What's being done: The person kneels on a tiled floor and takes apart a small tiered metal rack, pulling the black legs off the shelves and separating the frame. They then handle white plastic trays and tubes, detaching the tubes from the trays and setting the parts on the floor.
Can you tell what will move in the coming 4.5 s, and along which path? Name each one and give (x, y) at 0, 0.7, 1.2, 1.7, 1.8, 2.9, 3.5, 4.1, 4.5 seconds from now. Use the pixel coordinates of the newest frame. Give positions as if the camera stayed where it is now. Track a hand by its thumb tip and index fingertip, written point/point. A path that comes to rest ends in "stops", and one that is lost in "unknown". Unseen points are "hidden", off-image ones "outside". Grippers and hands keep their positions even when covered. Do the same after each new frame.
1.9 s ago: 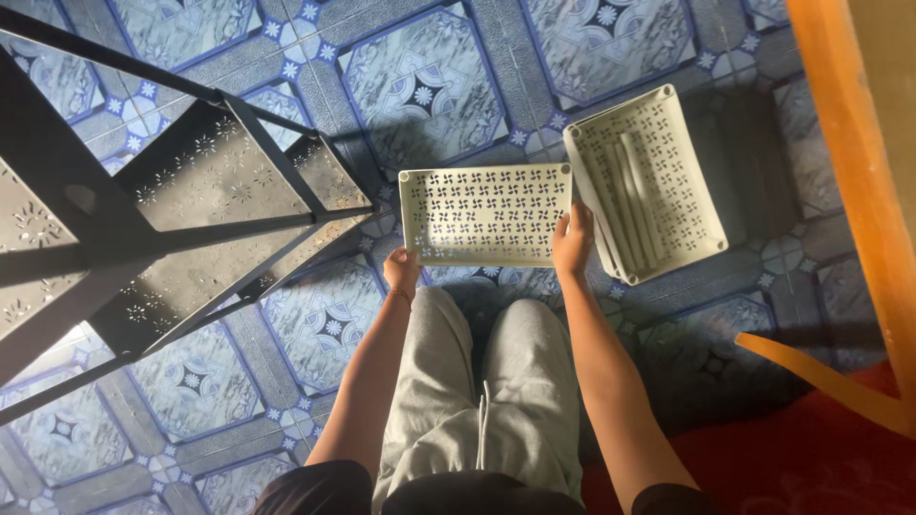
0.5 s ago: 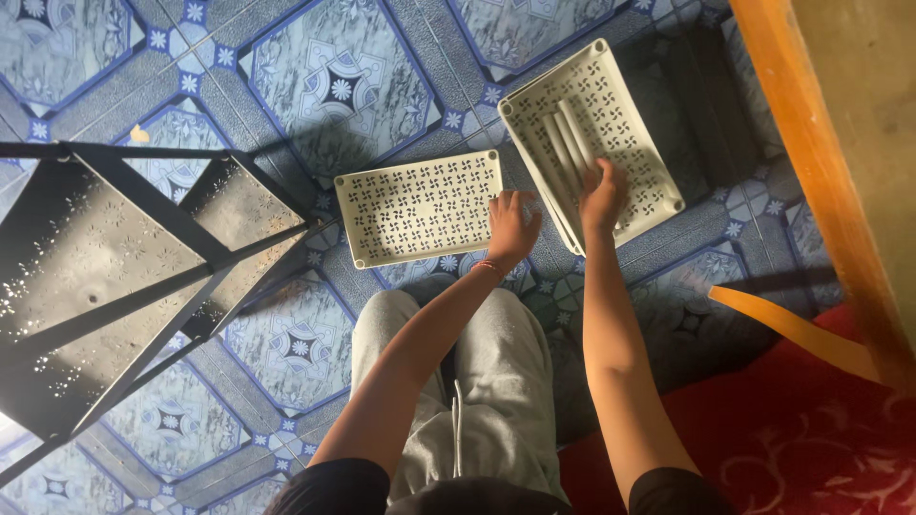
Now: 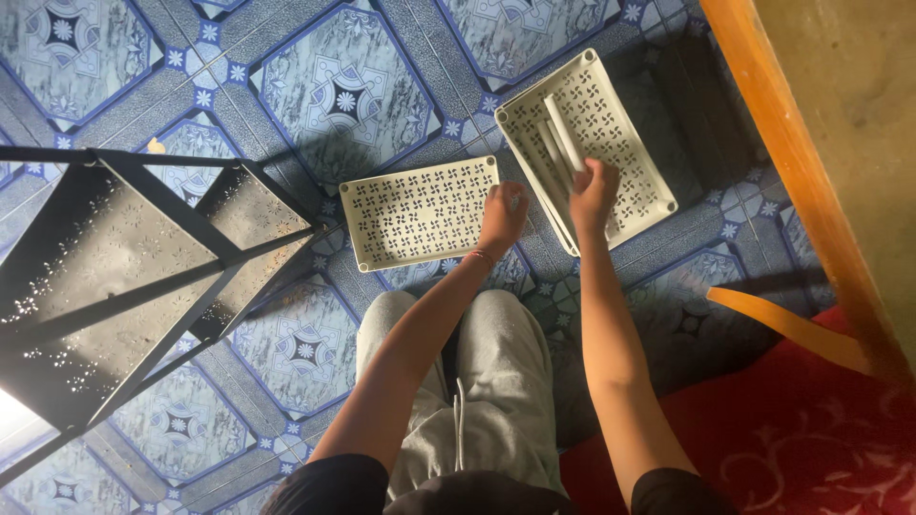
white perforated plastic tray: (424, 213) (410, 227) stops
white plastic tube: (565, 140) (521, 231) (519, 242) (515, 241) (513, 244) (504, 222) (502, 229) (503, 254) (500, 259)
left hand: (527, 194)/(522, 184) (513, 243)/(515, 225) (510, 253)/(514, 237) (508, 252)/(511, 235) (511, 256)/(512, 238) (512, 251)/(513, 244) (510, 251)/(511, 247) (505, 266)/(510, 232) (492, 242)/(496, 221)
right hand: (576, 170)/(585, 160) (506, 240)/(510, 231) (506, 245)/(509, 241) (507, 244)/(510, 242) (507, 243)/(510, 242) (487, 211)/(497, 230) (489, 218)/(500, 230) (520, 186)/(518, 198) (537, 178)/(540, 167)

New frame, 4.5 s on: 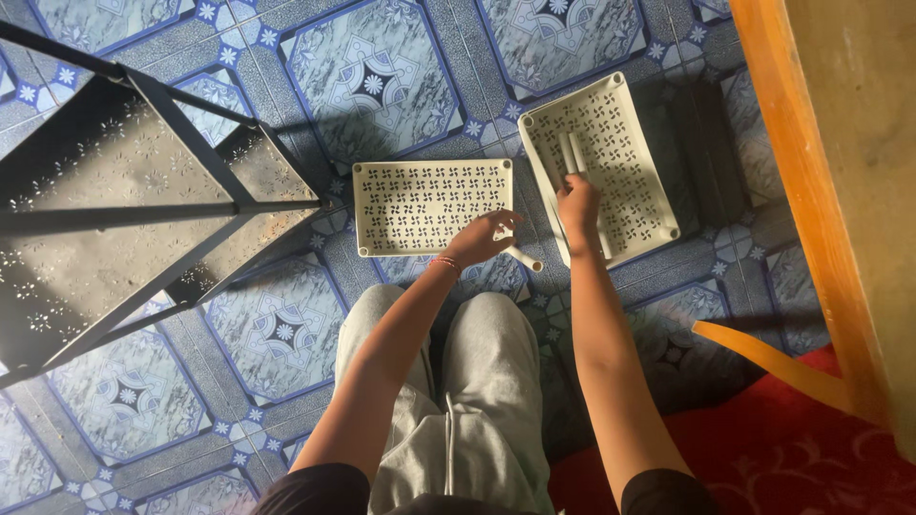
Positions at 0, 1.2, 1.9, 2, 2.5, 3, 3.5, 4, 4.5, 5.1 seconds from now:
white plastic tube: (584, 179) (542, 167) (517, 158) (520, 156) (519, 140) (516, 141) (518, 141) (516, 150) (525, 147) (525, 147)
white plastic tube: hidden (591, 200) (591, 200) (591, 200) (591, 200) (591, 200) (591, 200) (591, 200) (591, 200) (593, 169)
left hand: (513, 240)/(520, 220) (489, 200)/(493, 190) (521, 174)/(512, 143) (530, 172)/(524, 140) (536, 163)/(536, 145) (536, 159)/(539, 143) (536, 157)/(540, 145) (530, 159)/(533, 139) (605, 169)/(610, 149) (623, 231)/(614, 226)
right hand: (562, 185)/(566, 175) (534, 166)/(543, 159) (519, 158)/(520, 154) (527, 155)/(522, 152) (530, 74)/(509, 98) (517, 78)/(516, 124) (516, 78)/(519, 127) (518, 85)/(514, 111) (603, 144)/(598, 146) (597, 204)/(605, 199)

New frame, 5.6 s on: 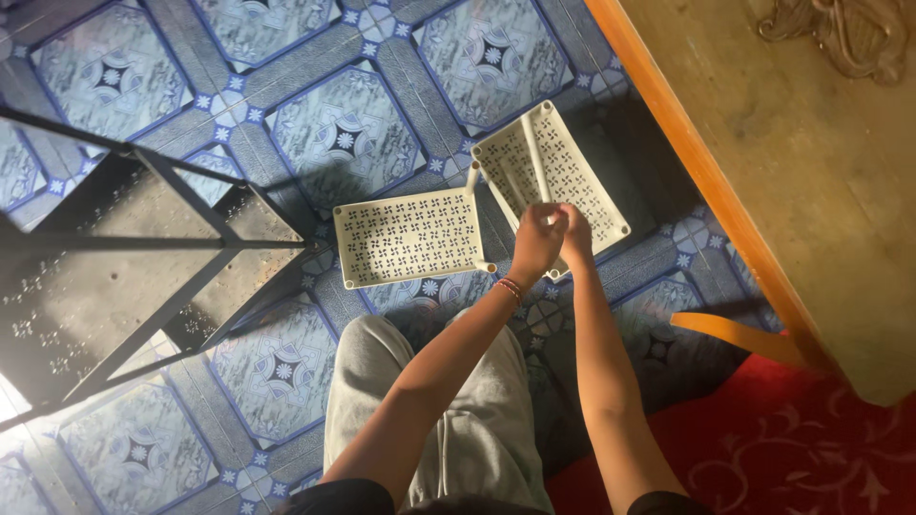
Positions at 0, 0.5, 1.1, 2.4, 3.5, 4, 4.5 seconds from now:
white plastic tube: (537, 164) (372, 159) (304, 282) (296, 299) (303, 302) (303, 298) (307, 292)
left hand: (562, 217)/(549, 206) (403, 197)/(391, 185) (330, 284)/(326, 272) (328, 292)/(321, 280) (339, 298)/(338, 286) (332, 296)/(336, 282) (334, 305)/(314, 301)
right hand: (549, 216)/(554, 207) (411, 214)/(411, 201) (292, 293)/(297, 281) (274, 269)/(305, 277) (273, 270)/(316, 286) (286, 276)/(321, 278) (291, 246)/(314, 256)

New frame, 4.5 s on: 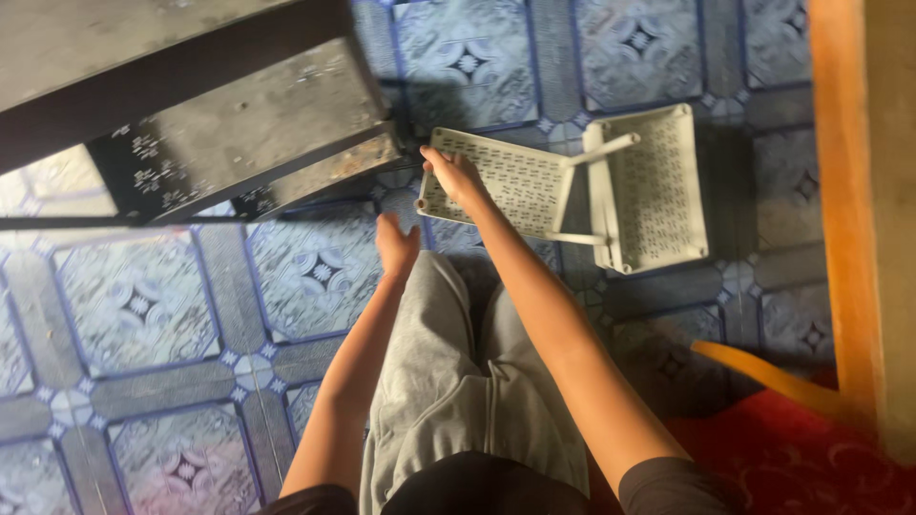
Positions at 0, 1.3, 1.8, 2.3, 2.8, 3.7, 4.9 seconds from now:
white plastic tube: hidden (623, 184) (710, 143) (527, 73) (469, 121) (454, 118) (445, 118)
left hand: (420, 227)/(400, 216) (637, 176)/(625, 159) (703, 170)/(703, 145) (532, 89)/(527, 62) (477, 120)/(472, 102) (469, 113)/(464, 102) (451, 118)/(452, 109)
right hand: (427, 151)/(433, 170) (631, 196)/(639, 194) (673, 174)/(686, 167) (507, 90)/(507, 92) (463, 126)/(462, 127) (471, 63)/(461, 72) (440, 84)/(444, 90)

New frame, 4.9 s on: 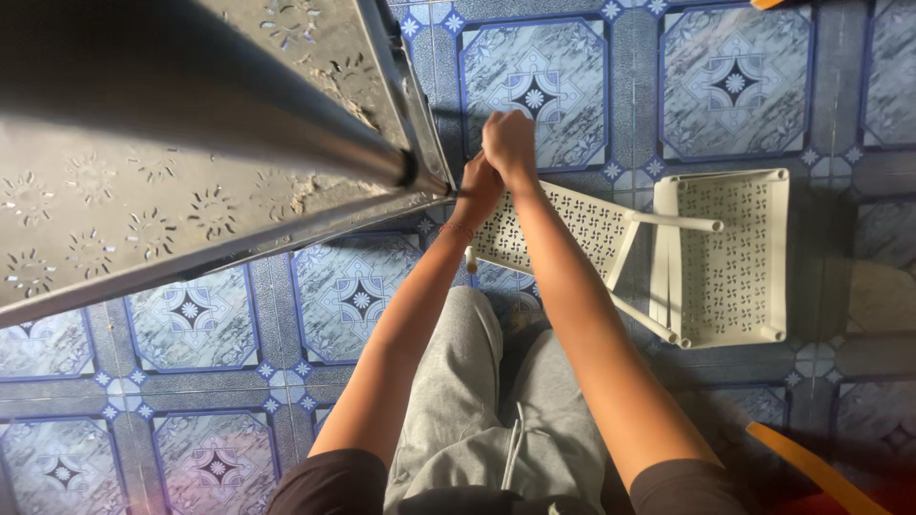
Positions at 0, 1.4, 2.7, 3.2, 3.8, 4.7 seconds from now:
white perforated plastic tray: (730, 259) (730, 259) (727, 247) (788, 215) (634, 242) (601, 237)
white plastic tube: (497, 157) (516, 166) (507, 163) (507, 163) (507, 163) hidden
left hand: (502, 162)/(505, 152) (524, 155)/(523, 136) (696, 167)/(693, 160) (736, 125)/(741, 108) (508, 237)/(513, 216) (485, 237)/(489, 220)
right hand: (494, 124)/(498, 129) (527, 99)/(530, 105) (753, 324)/(764, 322) (807, 303)/(809, 297) (749, 270)/(754, 259) (708, 246)/(723, 239)

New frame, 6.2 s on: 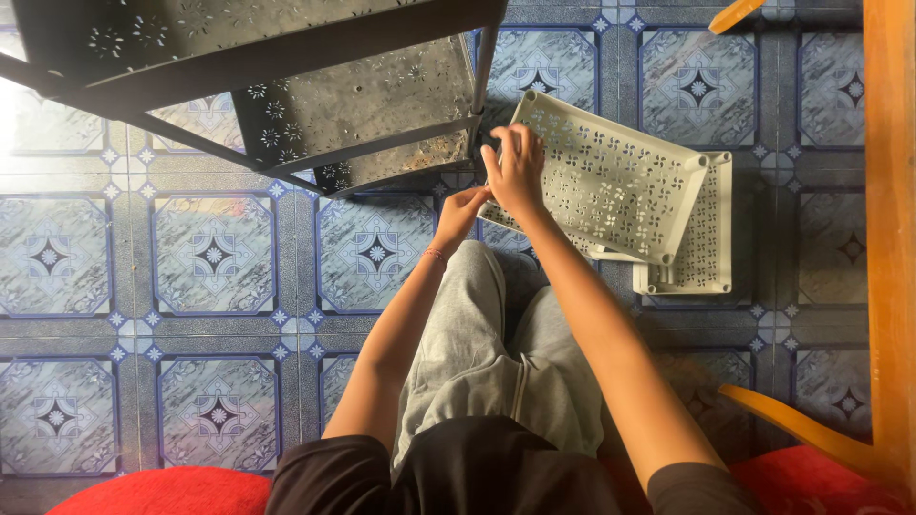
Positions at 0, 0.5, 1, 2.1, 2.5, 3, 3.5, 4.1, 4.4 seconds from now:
white perforated plastic tray: (601, 179) (603, 180) (601, 176) (590, 199) (592, 195) (590, 201) (594, 198) (592, 198) (584, 196)
left hand: (487, 192)/(494, 195) (490, 192)/(492, 192) (489, 193)/(494, 191) (512, 119)/(524, 115) (505, 111)/(523, 112) (517, 110)/(518, 114) (520, 108)/(520, 111) (524, 102)/(522, 107) (522, 106)/(514, 109)
right hand: (488, 152)/(498, 138) (493, 152)/(526, 119) (496, 152)/(525, 119) (542, 113)/(544, 109) (543, 107)/(542, 104) (550, 97)/(553, 121) (552, 98)/(552, 122) (545, 92)/(551, 116) (597, 109)/(597, 110)

